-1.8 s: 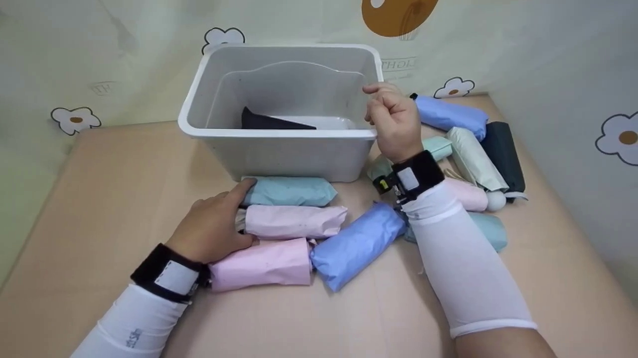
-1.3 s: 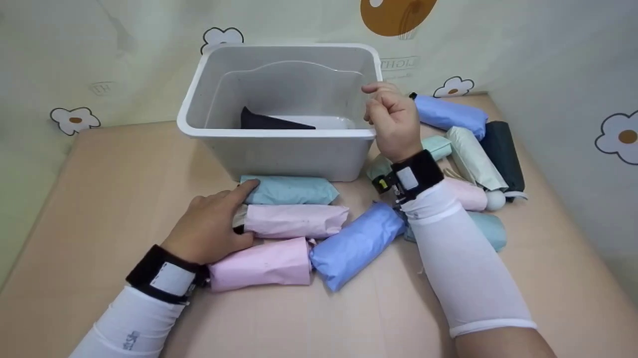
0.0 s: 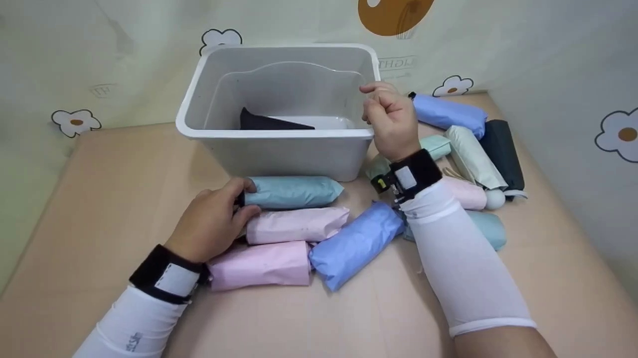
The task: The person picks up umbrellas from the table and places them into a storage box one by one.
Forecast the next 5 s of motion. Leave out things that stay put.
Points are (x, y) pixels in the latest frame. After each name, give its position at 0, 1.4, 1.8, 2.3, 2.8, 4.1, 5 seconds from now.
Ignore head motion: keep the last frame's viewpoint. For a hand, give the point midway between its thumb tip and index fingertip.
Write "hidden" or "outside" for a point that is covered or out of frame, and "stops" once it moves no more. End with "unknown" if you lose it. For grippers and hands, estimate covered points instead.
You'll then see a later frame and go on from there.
teal folded umbrella with black handle: (289, 192) (280, 190) (277, 188) (271, 183) (271, 164) (287, 116) (295, 117)
left hand: (251, 204) (247, 202) (245, 202) (238, 200) (214, 186) (256, 113) (252, 222)

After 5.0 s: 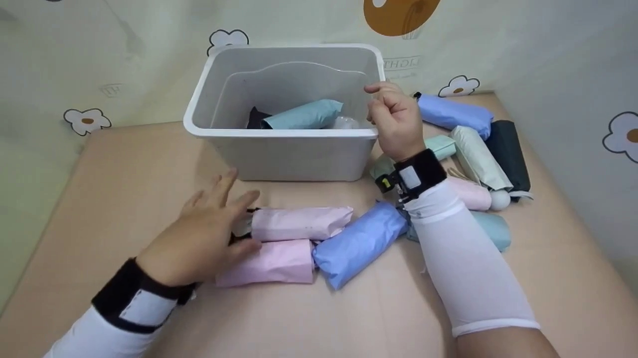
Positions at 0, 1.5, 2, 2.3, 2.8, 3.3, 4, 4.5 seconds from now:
bright pink folded umbrella: (265, 264) (265, 255) (261, 218) (263, 171) (281, 110) (286, 95) (289, 108) (290, 112)
left hand: (257, 219) (244, 256) (241, 223) (244, 180) (259, 117) (263, 99) (264, 105) (267, 103)

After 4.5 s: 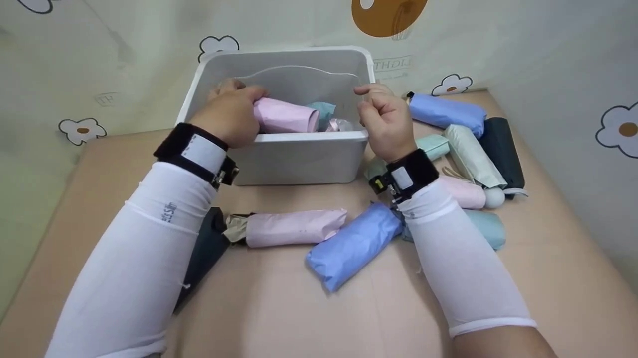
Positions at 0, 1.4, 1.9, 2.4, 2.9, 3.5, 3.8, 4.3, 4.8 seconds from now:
teal folded umbrella with black handle: (322, 112) (302, 122) (304, 120) (298, 119) stops
left hand: (258, 108) (253, 129) (255, 127) (261, 118) (259, 140) (249, 145) stops
right hand: (363, 117) (363, 117) (364, 117) (364, 116) (363, 117) (364, 116) (360, 115) (379, 106) (416, 154)

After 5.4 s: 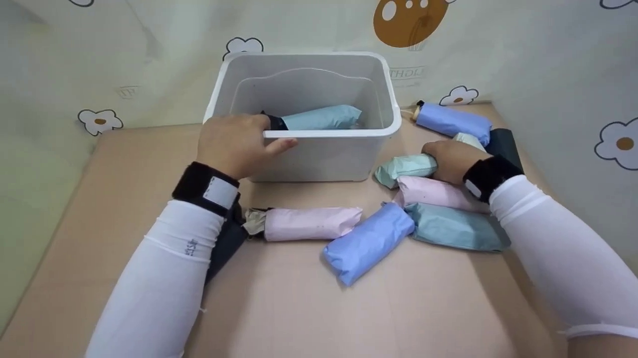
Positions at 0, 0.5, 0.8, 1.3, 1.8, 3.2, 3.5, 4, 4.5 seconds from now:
mint green folded umbrella: (413, 168) (437, 136) (444, 126) (426, 78) (325, 80) (330, 114) stops
right hand: (425, 171) (446, 146) (456, 134) (438, 104) (344, 87) (339, 101) (347, 95) (413, 125) (445, 214)

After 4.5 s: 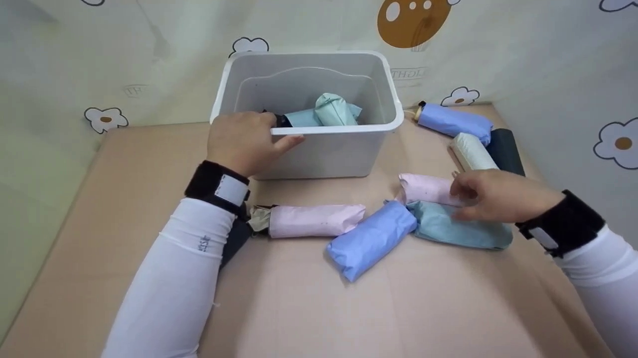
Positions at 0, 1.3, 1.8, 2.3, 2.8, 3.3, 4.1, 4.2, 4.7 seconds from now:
teal folded umbrella: (461, 227) (450, 197) (419, 134) (376, 85) (333, 59) (318, 74) (321, 85) (321, 87) (321, 92)
right hand: (447, 212) (459, 206) (420, 145) (376, 98) (338, 72) (327, 83) (328, 93) (328, 93) (326, 98)

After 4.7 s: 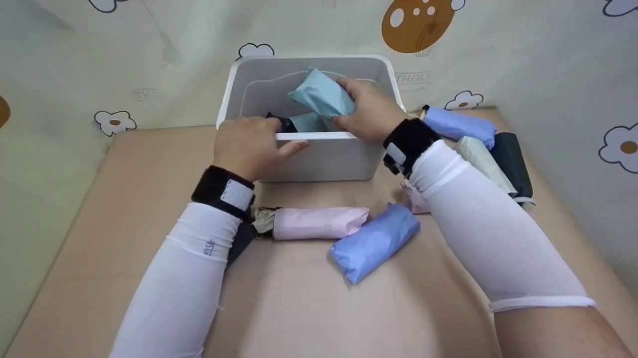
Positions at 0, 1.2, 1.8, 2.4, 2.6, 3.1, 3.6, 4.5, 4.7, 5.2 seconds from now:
mint green folded umbrella: (330, 124) (330, 124) (337, 115) (336, 115) (336, 114) (339, 113) stops
right hand: (331, 102) (335, 109) (334, 107) (335, 104) (335, 103) (340, 98) (360, 94) (438, 100) (445, 112) (436, 130)

